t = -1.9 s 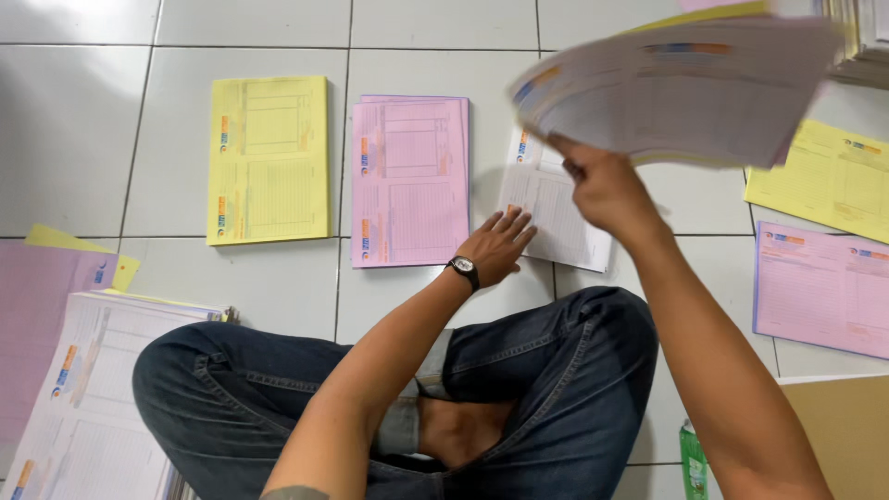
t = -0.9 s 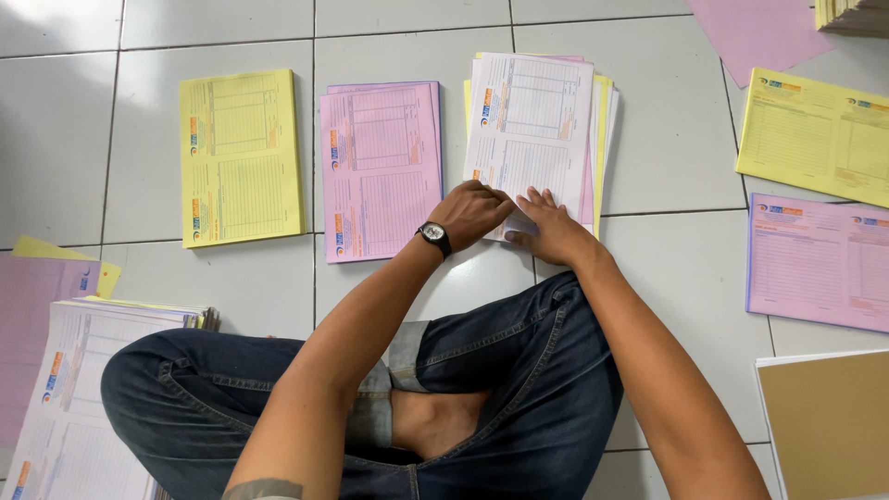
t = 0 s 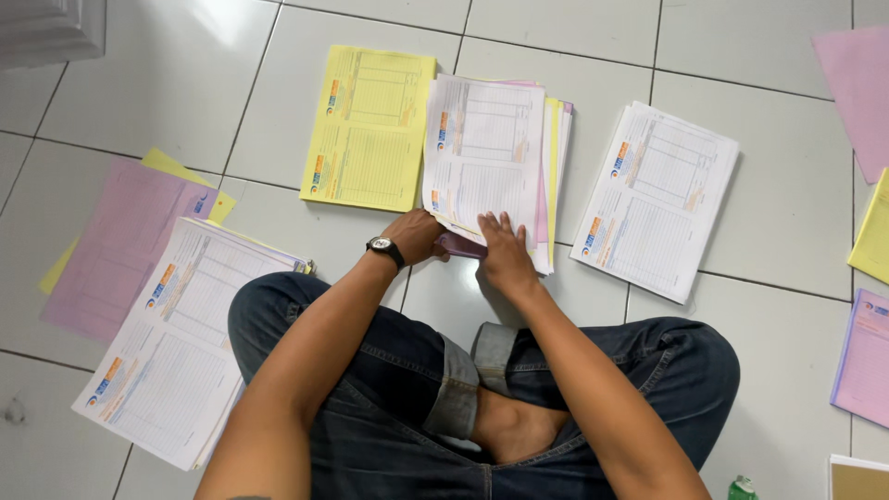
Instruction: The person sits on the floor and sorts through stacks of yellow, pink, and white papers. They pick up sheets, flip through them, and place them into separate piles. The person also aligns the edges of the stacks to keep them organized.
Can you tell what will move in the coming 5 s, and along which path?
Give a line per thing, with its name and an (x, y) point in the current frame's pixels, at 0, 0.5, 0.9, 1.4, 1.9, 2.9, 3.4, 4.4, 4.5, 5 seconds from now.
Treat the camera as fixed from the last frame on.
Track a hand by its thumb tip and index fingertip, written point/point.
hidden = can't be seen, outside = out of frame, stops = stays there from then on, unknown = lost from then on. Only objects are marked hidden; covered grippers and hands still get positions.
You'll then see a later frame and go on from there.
bundle of white, pink and yellow forms: (492, 164) (493, 159) (496, 116) (379, 119) (370, 110) (503, 115) (738, 158) (674, 179) (685, 169) (495, 164)
left hand: (444, 255)/(441, 240) (461, 218)/(462, 218) (361, 198)/(363, 161) (338, 206)/(336, 190) (331, 190)/(333, 186) (465, 191)/(448, 197) (595, 273)/(618, 248) (580, 214)/(585, 209) (511, 234)/(518, 212) (458, 254)/(449, 238)
right hand: (492, 258)/(480, 219) (476, 246)/(472, 211) (486, 203)/(485, 169) (376, 195)/(358, 172) (367, 187)/(349, 164) (554, 111)/(538, 100) (675, 228)/(645, 198) (663, 252)/(651, 227) (684, 241)/(663, 207) (497, 253)/(485, 220)

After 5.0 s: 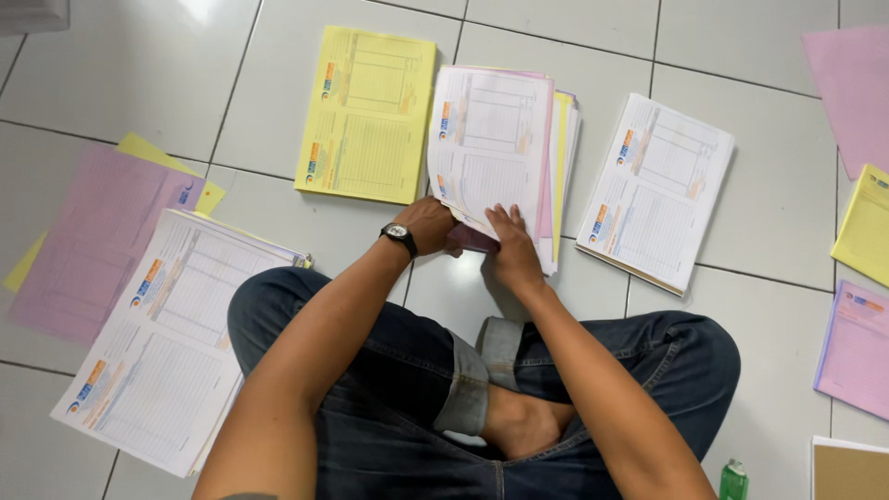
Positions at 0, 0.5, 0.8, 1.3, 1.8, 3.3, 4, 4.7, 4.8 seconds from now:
bundle of white, pink and yellow forms: (497, 156) (507, 149) (508, 145) (508, 146) (506, 148) (354, 104) (445, 120) (689, 180) (666, 179)
left hand: (459, 247)/(449, 231) (458, 253)/(459, 222) (458, 254)/(464, 222) (461, 232)/(460, 228) (467, 224)/(470, 218) (317, 190)/(316, 195) (344, 101)/(340, 76) (611, 273)/(626, 242) (620, 256)/(621, 258)
right hand: (498, 246)/(486, 213) (494, 238)/(484, 203) (494, 237)/(485, 205) (493, 234)/(486, 203) (465, 243)/(480, 206) (367, 195)/(355, 167) (459, 158)/(454, 140) (671, 255)/(645, 222) (668, 270)/(640, 234)

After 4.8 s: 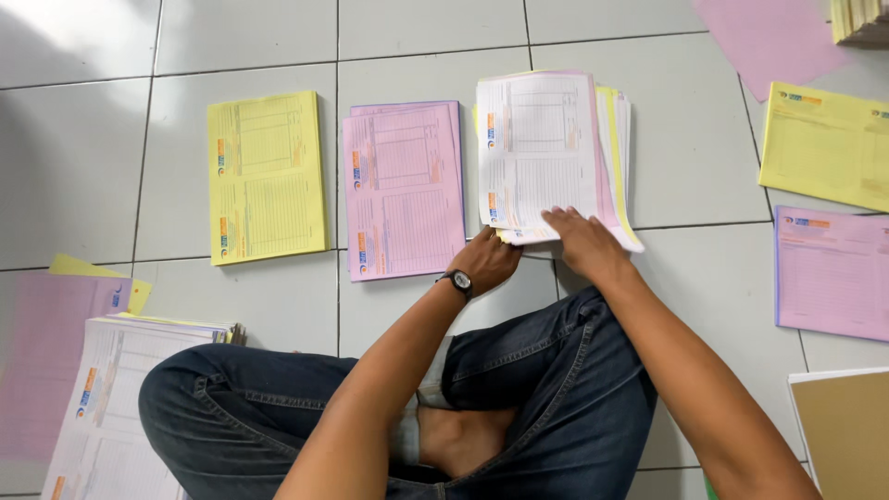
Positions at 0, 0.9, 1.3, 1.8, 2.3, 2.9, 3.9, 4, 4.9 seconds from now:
bundle of white, pink and yellow forms: (551, 157) (551, 160) (546, 137) (389, 179) (379, 178) (377, 182) (214, 173) (212, 171) (641, 74)
left hand: (516, 247)/(518, 248) (531, 225)/(533, 229) (386, 270)/(390, 233) (377, 265)/(365, 268) (371, 251)/(369, 247) (357, 235)/(358, 236) (210, 243)/(212, 249) (207, 235)/(211, 241) (499, 273)/(511, 224)
right hand: (580, 245)/(546, 216) (557, 249)/(545, 218) (546, 203)/(531, 167) (418, 273)/(389, 236) (373, 262)/(385, 239) (407, 273)/(390, 237) (222, 254)/(240, 230) (227, 262)/(237, 230) (521, 132)/(522, 132)

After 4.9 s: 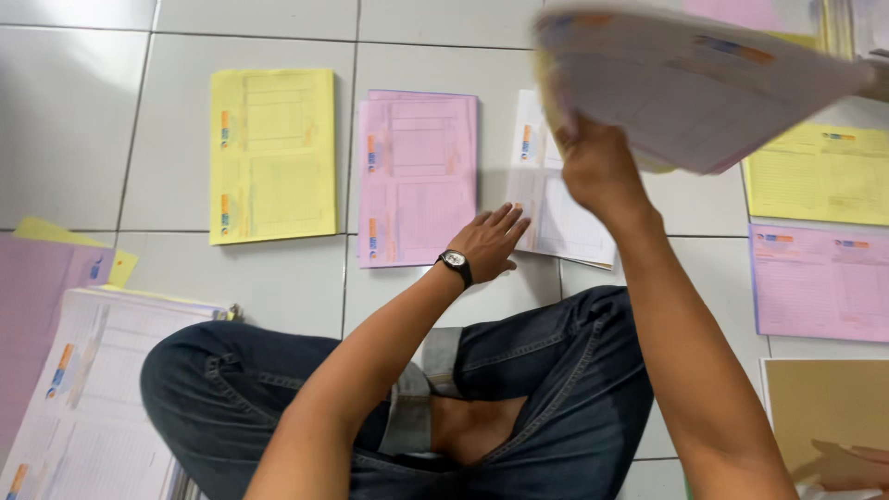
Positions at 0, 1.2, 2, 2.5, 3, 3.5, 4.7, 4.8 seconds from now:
bundle of white, pink and yellow forms: (681, 86) (555, 160) (402, 168) (311, 89) (239, 150) (242, 146) (570, 169) (570, 152)
left hand: (512, 267)/(527, 220) (464, 216)/(463, 209) (388, 235)/(391, 234) (261, 260)/(259, 203) (229, 227)/(235, 235) (241, 213)/(239, 213) (537, 251)/(537, 245) (531, 245)/(534, 240)
right hand: (560, 130)/(558, 131) (567, 239)/(553, 219) (405, 263)/(411, 227) (365, 194)/(330, 159) (282, 224)/(262, 201) (251, 233)/(259, 206) (580, 251)/(550, 226) (574, 241)/(550, 217)

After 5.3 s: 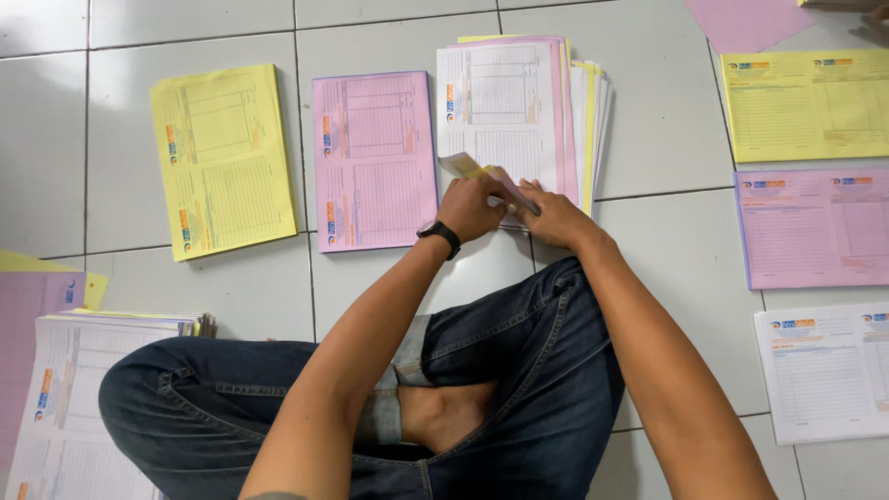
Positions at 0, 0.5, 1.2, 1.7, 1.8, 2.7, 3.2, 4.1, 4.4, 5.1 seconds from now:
bundle of white, pink and yellow forms: (514, 125) (513, 129) (360, 155) (336, 149) (337, 150) (191, 157) (166, 153) (547, 99) (518, 127) (399, 97)
left hand: (503, 207)/(507, 200) (503, 196)/(506, 196) (344, 247)/(342, 247) (332, 212)/(331, 215) (316, 202)/(313, 206) (198, 236)/(200, 236) (136, 181)/(120, 155) (491, 238)/(494, 208) (489, 204)/(490, 207) (357, 261)/(362, 225)
right hand: (530, 215)/(515, 191) (525, 211)/(515, 191) (391, 239)/(370, 210) (382, 244)/(358, 207) (382, 233)/(352, 203) (229, 233)/(226, 210) (245, 206)/(243, 196) (551, 188)/(517, 157) (519, 220)/(518, 194) (423, 197)/(392, 160)

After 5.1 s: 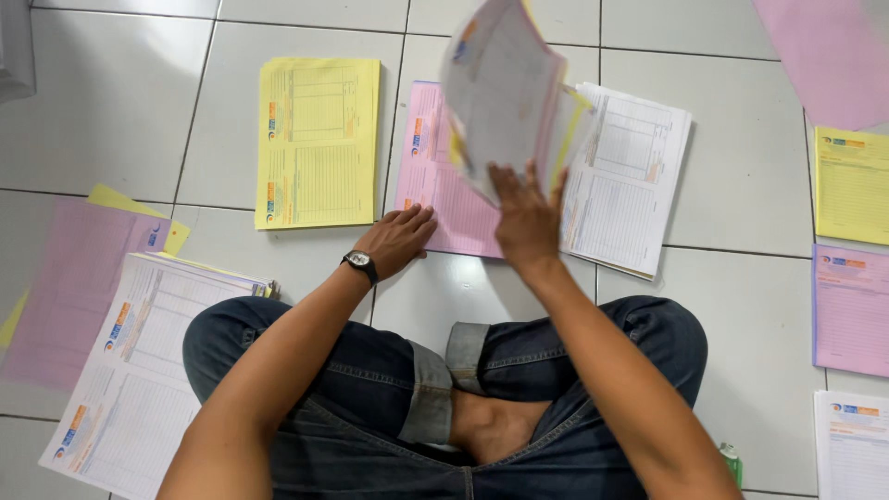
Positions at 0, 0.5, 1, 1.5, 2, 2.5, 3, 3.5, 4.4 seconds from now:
bundle of white, pink and yellow forms: (511, 108) (444, 151) (391, 72) (297, 124) (274, 127) (384, 207) (404, 210) (424, 223) (423, 232)
left hand: (425, 256)/(438, 222) (432, 223)/(426, 231) (305, 227)/(305, 176) (276, 196)/(278, 200) (208, 133)/(199, 127) (351, 184)/(334, 204) (359, 202)/(348, 200) (351, 205)/(334, 212) (380, 219)/(354, 201)
right hand: (510, 206)/(489, 166) (442, 245)/(449, 211) (401, 171)/(389, 147) (328, 211)/(313, 180) (356, 200)/(310, 165) (419, 320)/(425, 253) (475, 260)/(497, 242) (474, 253)/(488, 246) (454, 259)/(466, 231)

